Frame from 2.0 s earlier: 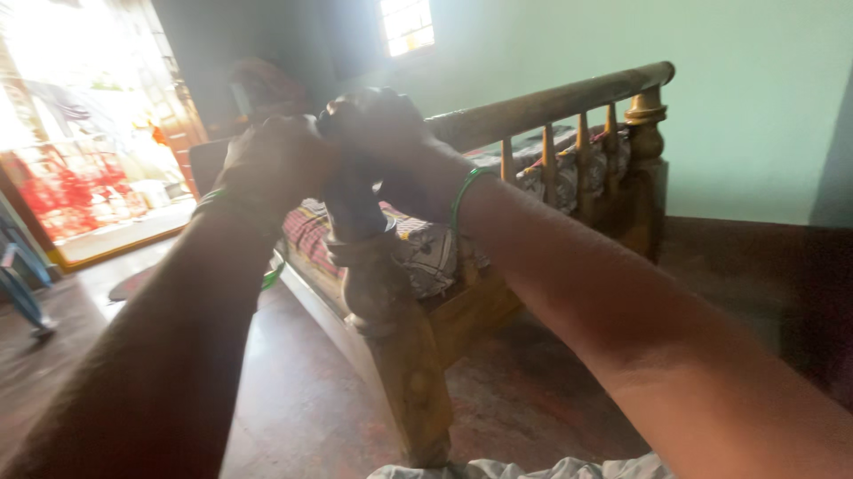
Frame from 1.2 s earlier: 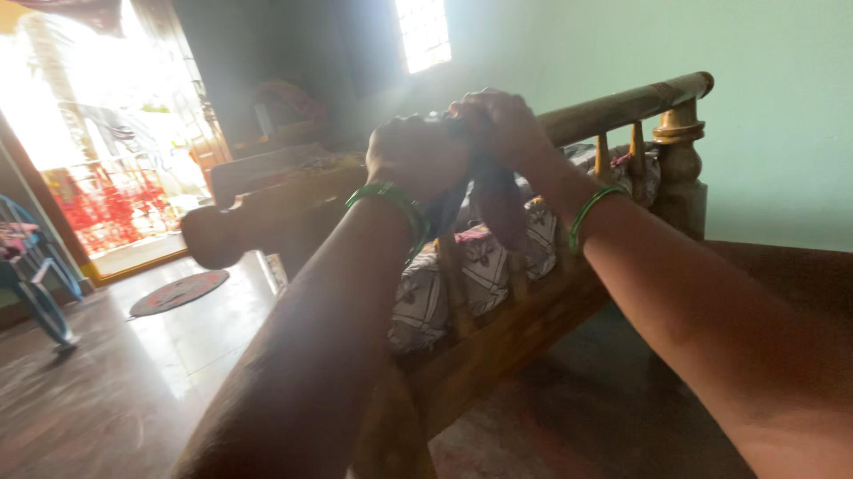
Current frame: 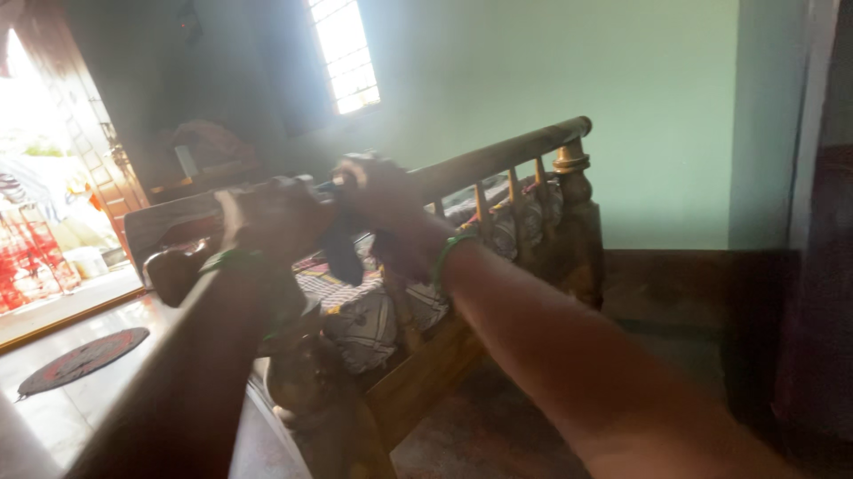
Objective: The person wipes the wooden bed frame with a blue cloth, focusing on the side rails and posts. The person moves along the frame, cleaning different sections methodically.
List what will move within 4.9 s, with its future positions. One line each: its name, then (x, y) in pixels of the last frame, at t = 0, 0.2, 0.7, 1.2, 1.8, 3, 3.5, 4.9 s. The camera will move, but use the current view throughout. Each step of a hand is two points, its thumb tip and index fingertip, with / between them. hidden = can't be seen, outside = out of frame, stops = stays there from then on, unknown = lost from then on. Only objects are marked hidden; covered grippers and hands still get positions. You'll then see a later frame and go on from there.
blue cloth: (346, 237) (281, 247) (349, 249) (472, 191) (498, 179) (457, 300) (445, 305) (416, 348)
left hand: (324, 199)/(303, 208) (255, 208)/(241, 193) (307, 221)/(311, 213) (452, 160)/(444, 157) (481, 157)/(463, 143) (426, 333)/(406, 281) (389, 264)/(388, 258) (373, 267)/(380, 249)
right hand: (339, 176)/(338, 172) (308, 228)/(279, 177) (331, 187)/(322, 178) (445, 140)/(446, 136) (471, 144)/(478, 135) (466, 271)/(465, 267) (473, 226)/(466, 212) (478, 358)/(477, 333)

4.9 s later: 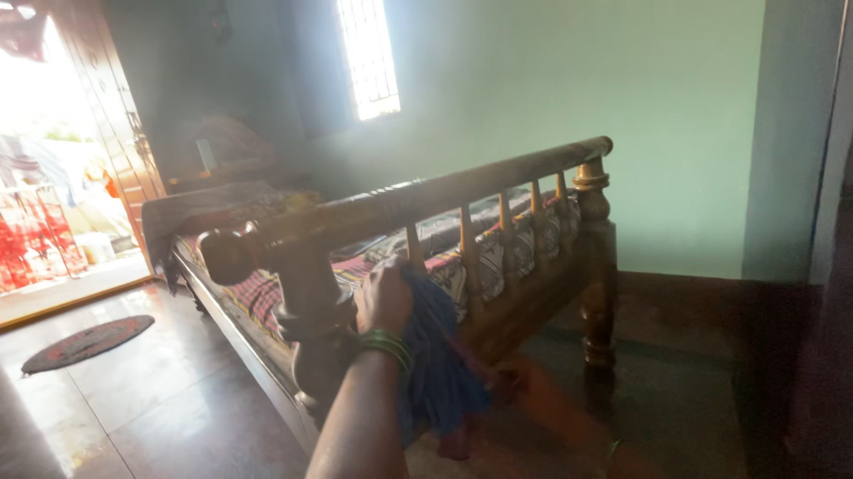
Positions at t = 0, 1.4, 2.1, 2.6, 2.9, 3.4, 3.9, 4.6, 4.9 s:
blue cloth: (437, 359) (461, 327) (447, 319) (444, 318) (453, 317) (455, 315) (449, 316) (454, 349) (463, 311)
left hand: (399, 277)/(407, 260) (407, 263)/(393, 254) (413, 258)/(398, 251) (412, 262)/(397, 250) (415, 260)/(395, 249) (415, 258)/(396, 246) (416, 256)/(393, 247) (421, 260)/(402, 253) (422, 261)/(397, 248)
right hand: (497, 372)/(495, 347) (480, 274)/(493, 260) (474, 300)/(476, 295) (460, 282)/(484, 271) (452, 268)/(467, 260) (459, 269)/(459, 267) (472, 266)/(471, 282) (469, 340)/(465, 329) (449, 210)/(449, 200)

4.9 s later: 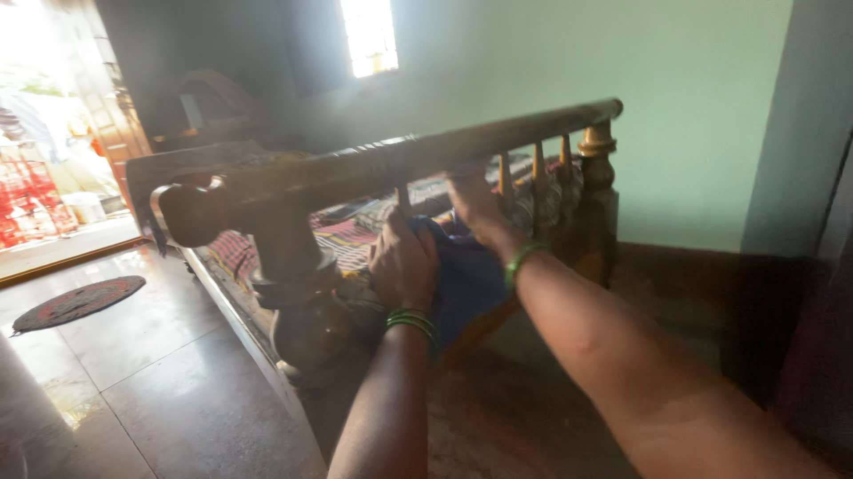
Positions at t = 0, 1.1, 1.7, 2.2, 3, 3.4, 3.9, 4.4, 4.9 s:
blue cloth: (464, 279) (484, 344) (417, 350) (434, 328) (432, 293) (471, 396) (519, 413) (555, 340) (531, 246)
left hand: (422, 225)/(395, 211) (405, 276)/(395, 248) (402, 216)/(397, 217) (396, 237)/(390, 231) (430, 306)/(422, 276) (448, 374)/(463, 341) (509, 323)/(508, 316) (498, 325)/(502, 301) (504, 193)/(489, 172)
right hand: (452, 171)/(452, 160) (478, 284)/(478, 255) (423, 279)/(418, 259) (452, 269)/(444, 246) (439, 273)/(436, 248) (495, 337)/(488, 336) (521, 350)/(509, 328) (622, 281)/(607, 278) (527, 173)/(530, 156)

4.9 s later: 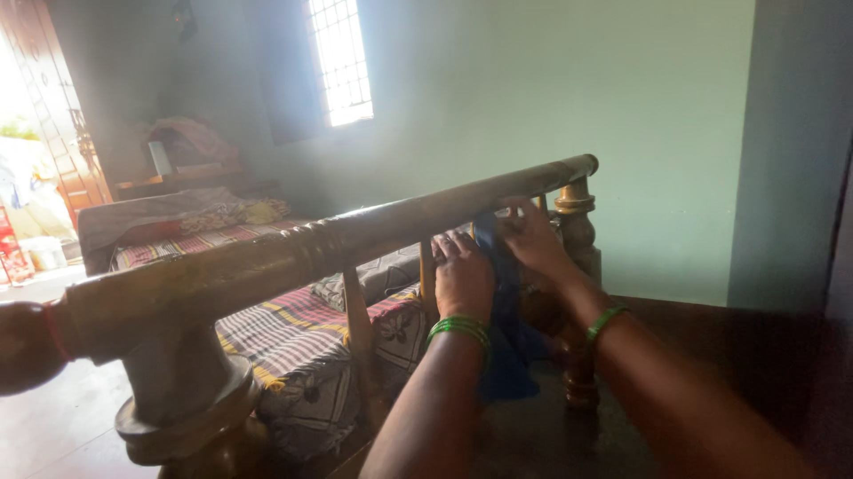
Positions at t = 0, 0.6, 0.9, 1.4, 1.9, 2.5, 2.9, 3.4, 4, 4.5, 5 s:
blue cloth: (507, 313) (495, 330) (491, 322) (502, 342) (504, 362) (503, 391) (497, 367) (537, 331) (522, 289) (514, 320) (532, 298)
left hand: (473, 253)/(455, 229) (464, 282)/(451, 272) (462, 291)/(459, 259) (466, 289)/(455, 261) (467, 293)/(460, 284) (474, 294)/(467, 267) (470, 298)/(465, 266) (481, 255)/(441, 227) (478, 233)/(462, 217) (496, 249)/(465, 225) (491, 246)/(463, 224)
right hand: (498, 228)/(501, 208) (471, 262)/(486, 241) (483, 290)/(491, 275) (487, 327)/(497, 321) (503, 289)/(503, 279) (506, 337)/(500, 329) (497, 330)/(505, 312) (549, 252)/(560, 242) (503, 219)/(514, 215) (522, 289)/(525, 288) (510, 217)/(520, 217)

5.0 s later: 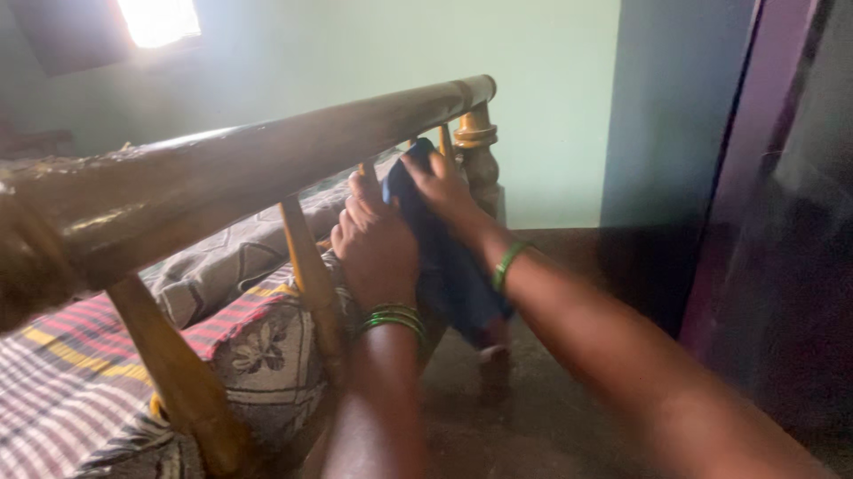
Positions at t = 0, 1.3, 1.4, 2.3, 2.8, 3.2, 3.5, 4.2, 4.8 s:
blue cloth: (450, 259) (441, 305) (446, 304) (466, 212) (455, 230) (456, 284) (485, 287) (474, 291) (473, 310)
left hand: (396, 201)/(352, 174) (375, 206)/(340, 177) (375, 205)/(344, 178) (400, 216)/(339, 178) (369, 200)/(332, 171) (366, 203)/(333, 175) (380, 213)/(339, 180) (382, 205)/(345, 173) (378, 205)/(338, 175)
right hand: (414, 159)/(426, 159) (452, 244)/(452, 236) (435, 226)/(440, 210) (471, 142)/(462, 146) (433, 160)/(452, 154) (448, 231)/(461, 217) (465, 208)/(469, 201) (459, 234)/(464, 218) (459, 269)/(463, 252)

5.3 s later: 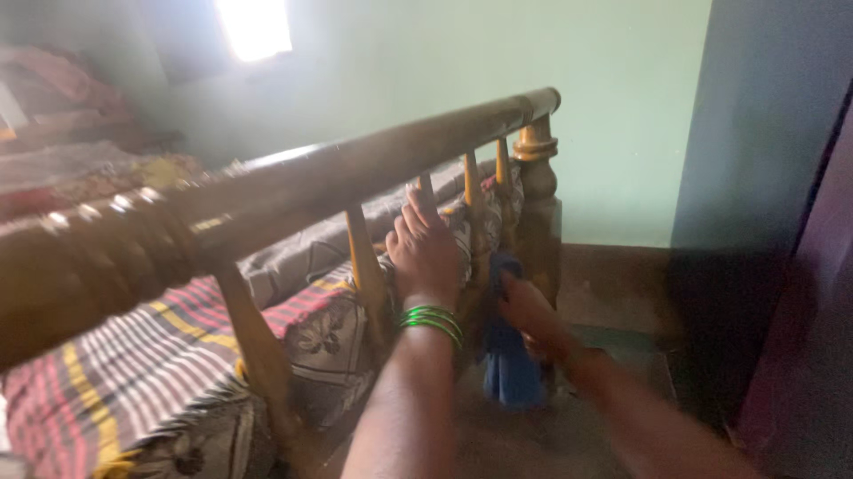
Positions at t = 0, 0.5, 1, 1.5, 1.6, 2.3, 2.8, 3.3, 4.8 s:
blue cloth: (509, 339) (615, 316) (487, 385) (494, 367) (492, 373) (468, 409) (464, 432) (459, 454) outside
left hand: (440, 217)/(406, 187) (434, 292)/(420, 235) (433, 275)/(404, 226) (446, 251)/(427, 238) (444, 248)/(425, 241) (408, 328)/(383, 284) (393, 273)/(354, 270) (401, 277)/(360, 267) (290, 333)/(243, 341)
right hand: (498, 300)/(502, 284) (574, 321)/(567, 311) (484, 329)/(469, 306) (468, 315)/(472, 288) (475, 315)/(473, 292) (460, 335)/(467, 310) (440, 355)/(434, 341) (447, 341)/(447, 322) (376, 450)/(341, 417)

